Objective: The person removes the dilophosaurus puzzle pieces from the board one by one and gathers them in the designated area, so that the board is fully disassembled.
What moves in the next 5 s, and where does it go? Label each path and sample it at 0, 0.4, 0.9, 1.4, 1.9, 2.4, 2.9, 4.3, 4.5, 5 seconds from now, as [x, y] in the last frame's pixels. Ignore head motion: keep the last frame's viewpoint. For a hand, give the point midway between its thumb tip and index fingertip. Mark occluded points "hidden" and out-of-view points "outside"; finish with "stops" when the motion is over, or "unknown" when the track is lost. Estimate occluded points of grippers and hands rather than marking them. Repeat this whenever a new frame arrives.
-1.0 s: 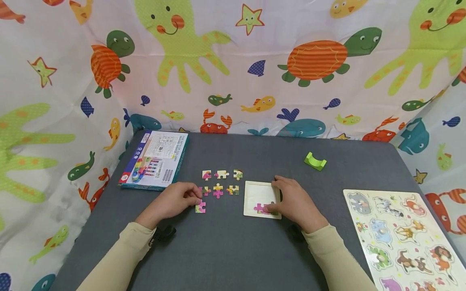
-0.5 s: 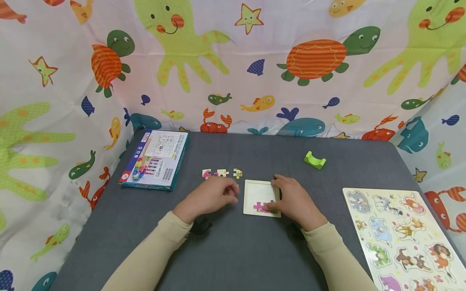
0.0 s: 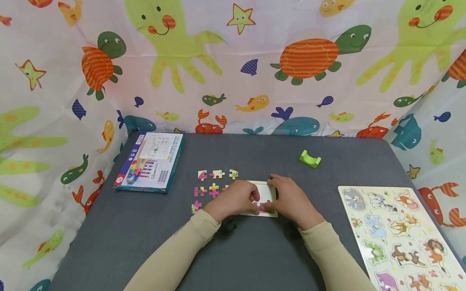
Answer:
pink jigsaw piece: [259, 206] [262, 207] [263, 207] [263, 207] [261, 207] [247, 201] [214, 204] [210, 206] stops
left hand: [261, 206] [260, 207] [260, 208] [260, 203] [261, 201] [247, 195] [215, 199] [264, 201] [271, 205] [272, 204]

